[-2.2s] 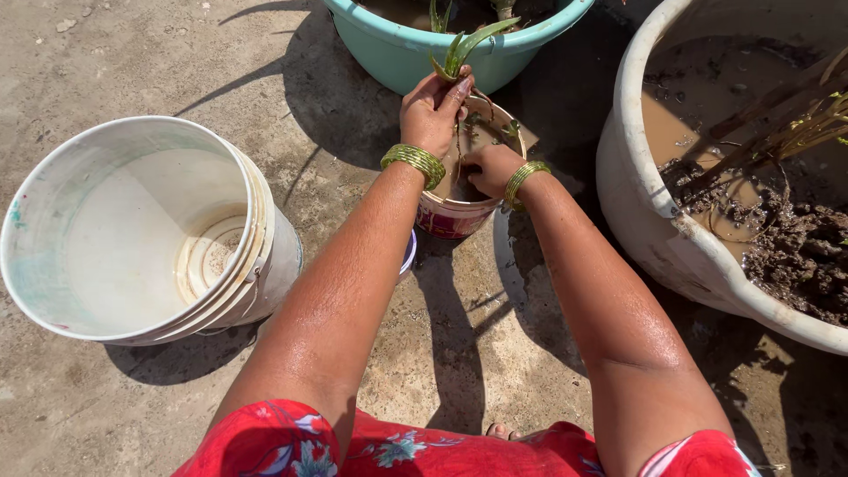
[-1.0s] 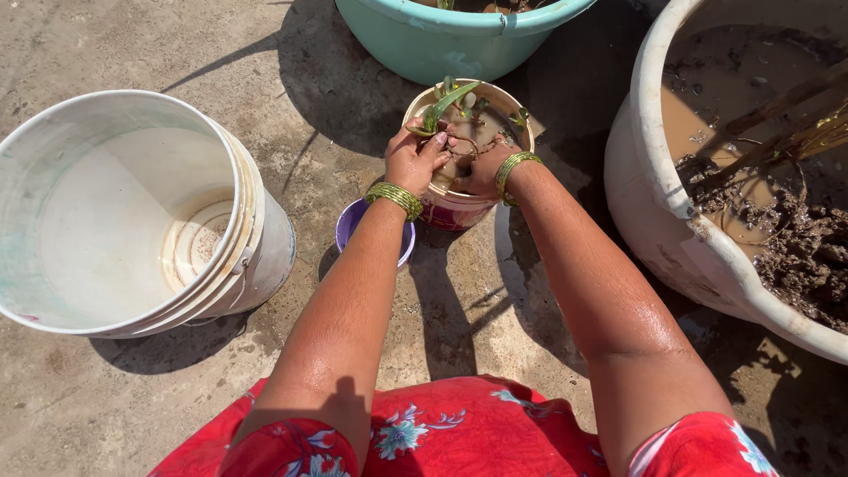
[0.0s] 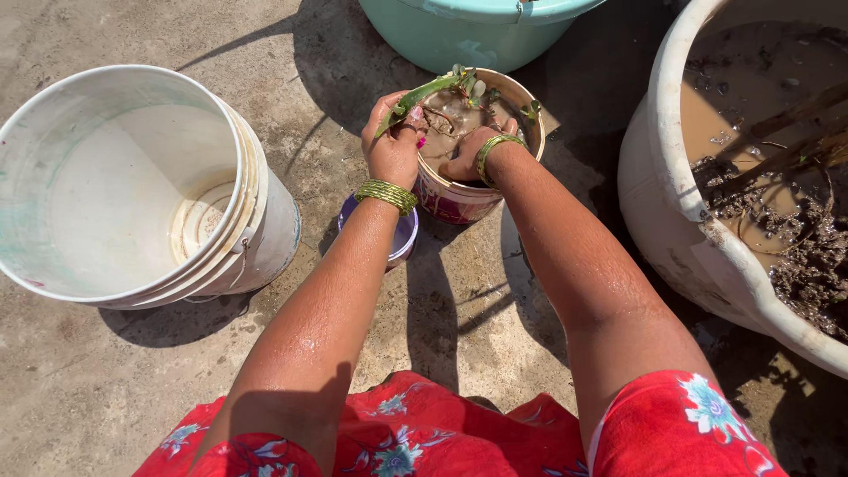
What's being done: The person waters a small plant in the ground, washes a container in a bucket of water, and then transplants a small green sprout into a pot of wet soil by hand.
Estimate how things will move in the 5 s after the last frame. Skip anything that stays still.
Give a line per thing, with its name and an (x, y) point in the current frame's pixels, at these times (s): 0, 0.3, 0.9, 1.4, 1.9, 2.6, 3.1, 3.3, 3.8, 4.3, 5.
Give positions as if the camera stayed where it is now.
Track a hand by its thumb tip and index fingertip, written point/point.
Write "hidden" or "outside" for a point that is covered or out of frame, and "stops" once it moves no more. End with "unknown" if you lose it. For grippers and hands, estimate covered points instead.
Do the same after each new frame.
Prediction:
green sprout with long pointed leaves: (412, 102) (400, 109) (448, 105) (452, 84) (468, 90) (440, 97) (443, 106) (439, 107) (424, 78) (468, 95) (477, 134)
left hand: (418, 110)/(413, 95) (407, 117)/(403, 105) (451, 125)/(440, 111) (461, 107)/(447, 100) (465, 113)/(452, 97) (438, 119)/(427, 107) (438, 122)/(433, 106) (437, 119)/(427, 105) (436, 100)/(425, 87) (470, 120)/(460, 104) (464, 145)/(467, 130)
right hand: (443, 170)/(463, 161) (444, 170)/(466, 159) (447, 174)/(467, 161) (458, 177)/(470, 151) (461, 186)/(459, 151) (455, 177)/(477, 162) (443, 174)/(472, 149) (437, 173)/(470, 155) (456, 184)/(488, 169) (491, 169)/(500, 161) (483, 162)/(487, 160)

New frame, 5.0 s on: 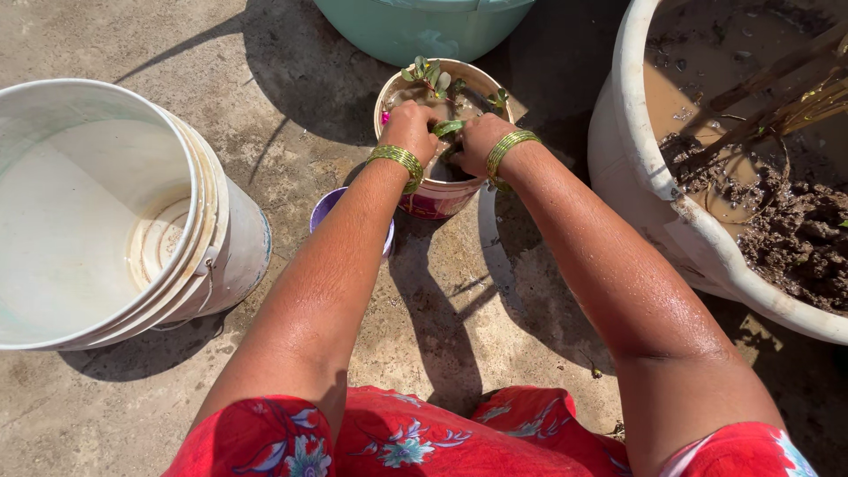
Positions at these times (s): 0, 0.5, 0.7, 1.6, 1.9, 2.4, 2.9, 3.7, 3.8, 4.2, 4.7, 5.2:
left hand: (434, 140)/(436, 125) (431, 137)/(433, 125) (426, 135)/(431, 122) (428, 136)/(432, 128) (423, 139)/(430, 129) (424, 136)/(435, 128) (423, 133)/(434, 127) (425, 135)/(438, 124) (423, 137)/(433, 120) (431, 174)/(420, 181) (432, 198)/(434, 197) (431, 194)/(433, 198)
right hand: (455, 157)/(459, 154) (473, 165)/(475, 152) (467, 158)/(473, 144) (446, 162)/(443, 164) (421, 164)/(430, 162) (448, 173)/(446, 176) (456, 170)/(446, 169) (457, 170)/(459, 165) (457, 167)/(461, 167) (447, 170)/(447, 170) (460, 211)/(460, 194) (463, 160)/(470, 161)

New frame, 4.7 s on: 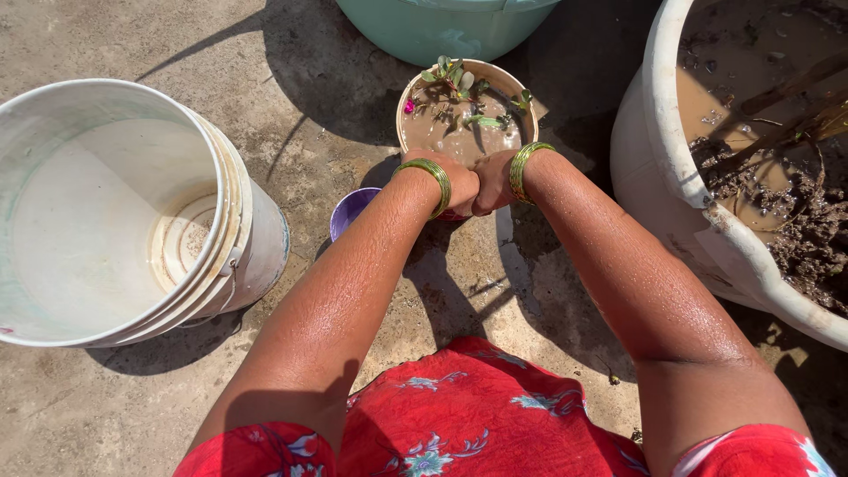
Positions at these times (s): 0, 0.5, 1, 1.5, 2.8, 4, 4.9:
left hand: (455, 201)/(456, 200) (453, 197)/(454, 201) (468, 165)/(458, 119) (468, 178)/(459, 183) (408, 144)/(381, 118) (451, 181)/(455, 177) (421, 163)/(405, 136)
right hand: (482, 214)/(481, 196) (484, 162)/(491, 163) (475, 172)/(490, 158) (478, 165)/(477, 152) (511, 135)/(507, 127) (474, 181)/(480, 168) (457, 155)/(443, 150)

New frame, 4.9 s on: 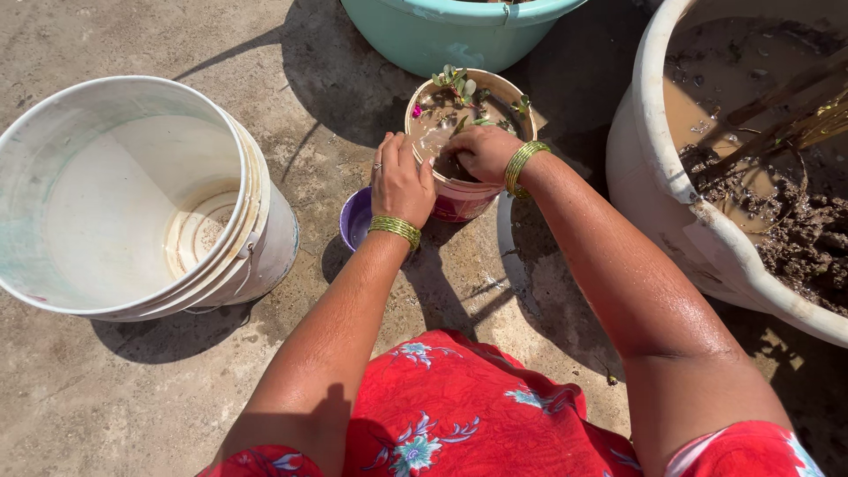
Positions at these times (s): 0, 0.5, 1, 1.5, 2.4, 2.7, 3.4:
left hand: (425, 162)/(410, 137) (423, 164)/(408, 145) (421, 168)/(414, 164) (432, 169)/(408, 150) (462, 178)/(456, 159) (460, 178)/(465, 163) (455, 178)/(452, 158)
right hand: (458, 156)/(446, 152) (433, 162)/(415, 145) (454, 172)/(439, 167) (500, 145)/(500, 134) (483, 172)/(482, 167) (471, 183)/(476, 187) (481, 167)/(490, 163)

